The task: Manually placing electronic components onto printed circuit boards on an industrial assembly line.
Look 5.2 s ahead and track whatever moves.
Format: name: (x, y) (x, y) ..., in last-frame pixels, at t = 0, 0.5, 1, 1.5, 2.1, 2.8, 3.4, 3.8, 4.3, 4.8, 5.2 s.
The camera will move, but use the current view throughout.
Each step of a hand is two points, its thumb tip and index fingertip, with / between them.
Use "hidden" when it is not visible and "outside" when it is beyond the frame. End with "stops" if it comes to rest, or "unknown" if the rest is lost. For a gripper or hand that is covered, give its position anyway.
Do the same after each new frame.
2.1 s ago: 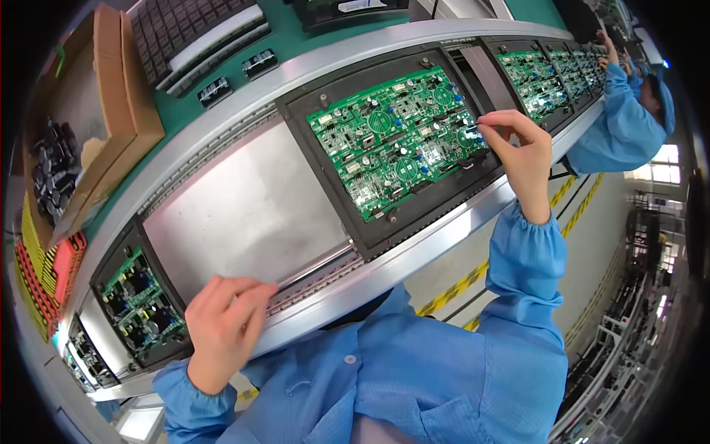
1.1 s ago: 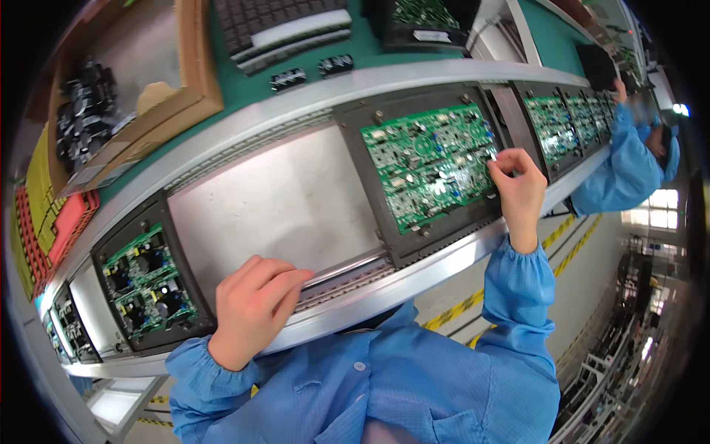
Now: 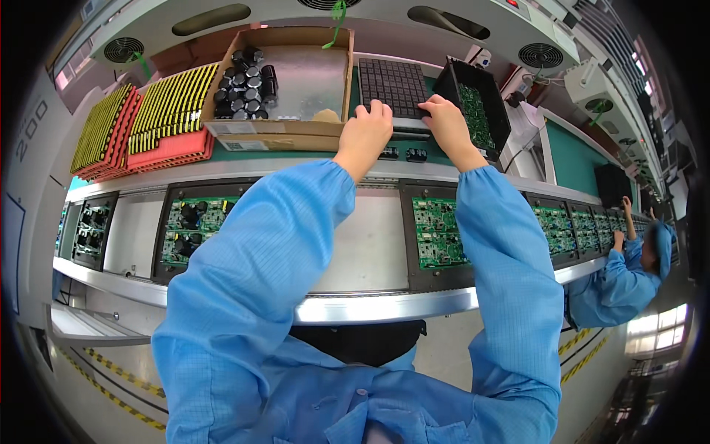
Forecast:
black box-shaped components: hidden hidden (498, 164) (493, 209) (488, 211) (498, 239) hidden hidden hidden hidden hidden
black box-shaped components: hidden hidden (425, 158) (451, 207) (452, 209) hidden hidden hidden hidden hidden hidden
left hand: (378, 125)/(379, 117) (358, 122)/(364, 115) (416, 159)/(423, 149) (440, 206)/(447, 204) (442, 205)/(447, 203) (447, 236)/(458, 235) (447, 252)/(448, 248) (219, 175)/(224, 166) (151, 149)/(145, 134) (158, 150)/(154, 137) (157, 152)/(154, 139)
right hand: (425, 119)/(420, 108) (414, 117)/(412, 111) (496, 173)/(501, 159) (492, 215)/(492, 201) (491, 215)/(489, 202) (504, 243)/(502, 233) (507, 242)/(505, 235) (522, 206)/(518, 203) (192, 161)/(182, 150) (166, 146)/(167, 141) (160, 154)/(158, 147)

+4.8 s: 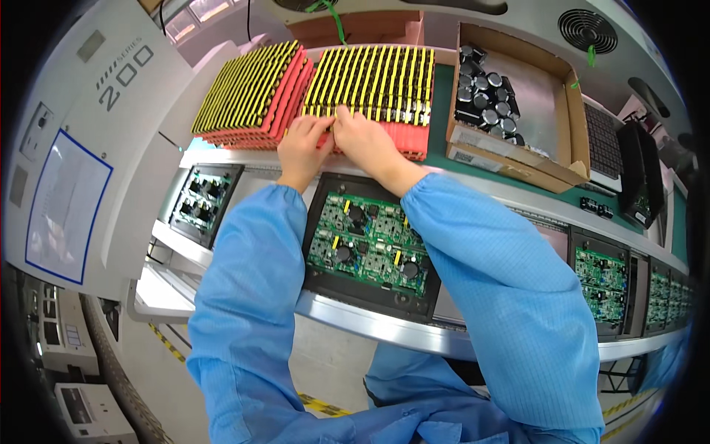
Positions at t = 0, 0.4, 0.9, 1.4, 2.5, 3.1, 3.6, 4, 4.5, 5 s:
yellow and black transformer: hidden hidden (627, 241) (606, 268) (600, 263) stops
yellow and black transformer: hidden hidden (632, 246) (610, 271) (608, 296) (602, 300) (594, 296) stops
yellow and black transformer: hidden hidden (358, 130) (584, 255) (581, 261) (590, 263) stops
yellow and black transformer: hidden hidden (334, 134) (575, 251) (574, 256) (584, 285) (571, 295) (569, 299) hidden hidden
left hand: (331, 133)/(331, 118) (328, 136)/(329, 120) (358, 145)/(355, 121) (576, 262)/(584, 251) (577, 264)/(583, 255) (580, 295)/(589, 286) (570, 301)/(579, 296) (569, 302)/(577, 297) (575, 296)/(578, 294) (530, 121)/(528, 116)
right hand: (345, 132)/(345, 126) (351, 143)/(348, 134) (627, 251)/(629, 232) (607, 271)/(609, 260) (610, 305)/(616, 289) (604, 309)/(610, 296) (620, 297)/(621, 290) (622, 296)/(622, 292) (638, 276)/(638, 270) (532, 125)/(528, 105)

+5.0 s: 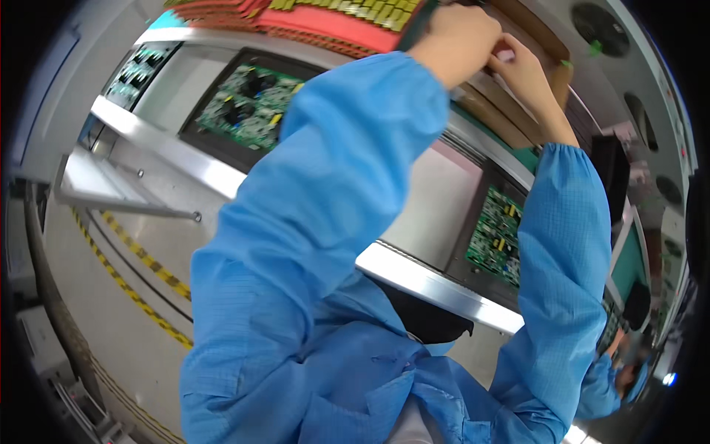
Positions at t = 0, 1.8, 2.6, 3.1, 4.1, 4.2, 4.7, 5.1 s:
large black cylindrical capacitor: hidden hidden hidden (494, 82) (515, 252) (514, 253) (493, 251) (469, 248)
large black cylindrical capacitor: hidden hidden hidden hidden (516, 280) (515, 281) (504, 274) (494, 261)
left hand: (482, 47)/(482, 44) (491, 220)/(508, 211) (525, 121)/(519, 100) (490, 108)/(482, 77) (479, 257)/(506, 244) (479, 258)/(505, 246) (464, 256)/(490, 249) (451, 251)/(475, 241)
right hand: (485, 56)/(488, 42) (526, 245)/(533, 233) (545, 108)/(547, 100) (508, 91)/(511, 84) (528, 290)/(530, 272) (526, 290)/(529, 273) (513, 282)/(525, 267) (507, 271)/(517, 255)

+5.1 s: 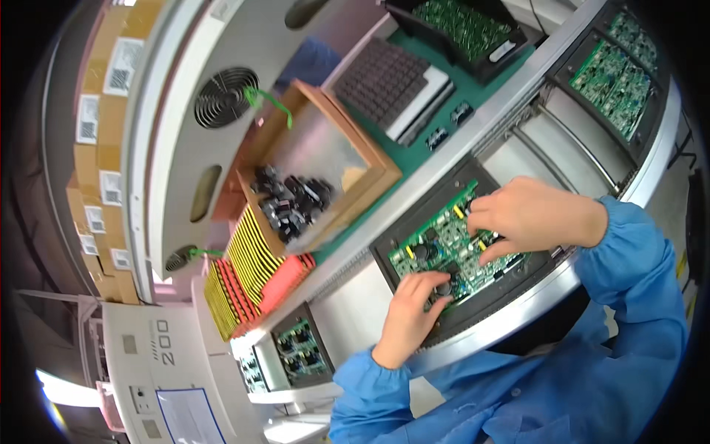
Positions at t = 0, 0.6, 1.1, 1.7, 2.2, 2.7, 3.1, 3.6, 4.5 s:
large black cylindrical capacitor: (443, 287) (421, 282) (361, 334) (361, 334) (361, 334) (361, 334) (361, 334) (361, 334) hidden
large black cylindrical capacitor: (504, 228) (477, 236) stops
small green components: hidden hidden hidden hidden hidden hidden (385, 237) (365, 265) (606, 93)
left hand: (445, 297)/(443, 275) (430, 292)/(424, 273) (425, 290)/(418, 275) (395, 271)/(388, 254) (357, 267)/(363, 260) (344, 298)/(342, 285) (383, 270)/(364, 250) (363, 276)/(359, 264) (427, 268)/(428, 256)
right hand: (489, 258)/(483, 228) (463, 224)/(455, 214) unknown

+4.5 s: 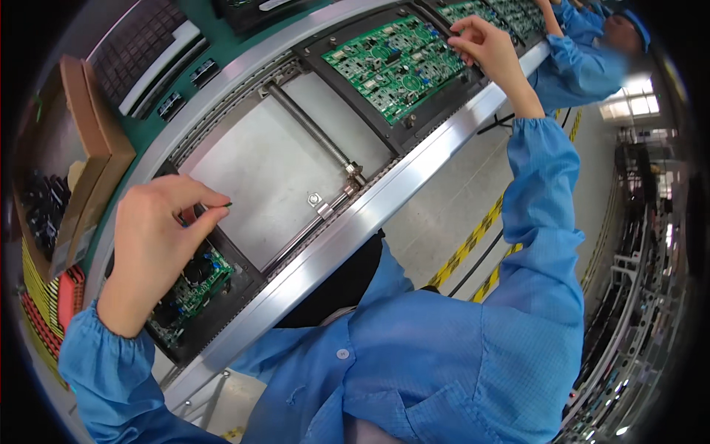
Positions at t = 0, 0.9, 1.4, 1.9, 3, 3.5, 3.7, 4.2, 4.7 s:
small green components: (454, 38) (445, 47) (440, 50) (429, 52) hidden hidden hidden hidden hidden
small green components: (226, 205) (372, 83) (360, 73) (383, 86) hidden hidden hidden hidden hidden
left hand: (217, 217)/(216, 200) (359, 84)/(362, 79) (350, 72)/(353, 67) (373, 86)/(379, 82) (363, 95)/(367, 93) (363, 98)/(365, 97) (359, 104)/(358, 102) (323, 102)/(320, 98) (144, 68)/(143, 52)
right hand: (453, 41)/(450, 36) (450, 50)/(452, 43) (447, 51)/(449, 49) (439, 52)/(441, 51) (429, 32)/(431, 28) (431, 28)/(432, 25) (429, 30)/(430, 27) (436, 25)/(432, 21) (169, 54)/(164, 49)

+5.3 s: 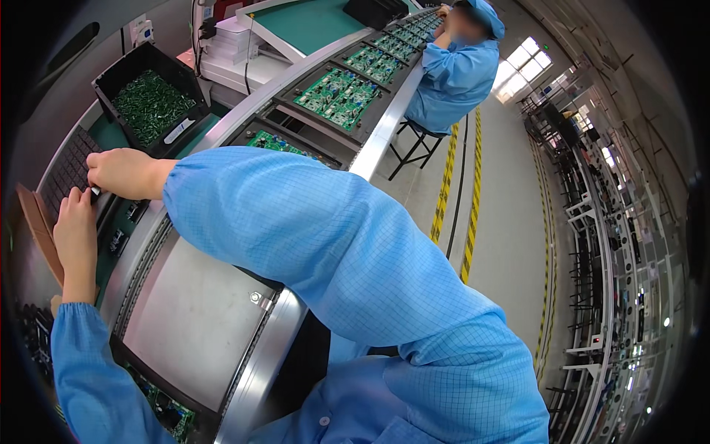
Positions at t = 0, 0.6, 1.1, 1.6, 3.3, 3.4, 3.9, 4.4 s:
black box-shaped components: hidden (254, 85) (259, 130) (262, 134) hidden hidden hidden hidden
black box-shaped components: hidden (87, 207) (115, 182) (219, 179) (253, 212) (250, 215) hidden hidden
left hand: (87, 206)/(84, 194) (82, 214)/(78, 200) (114, 192)/(112, 172) (215, 186)/(218, 175) (253, 223)/(250, 213) (249, 226)/(246, 217) (165, 310)/(162, 304) unknown
right hand: (103, 189)/(99, 186) (255, 97)/(252, 80) (265, 132)/(256, 123) (266, 137)/(254, 130) (294, 147)/(291, 145) (289, 147)/(287, 145) (298, 112)/(291, 109) (70, 322)/(57, 320)

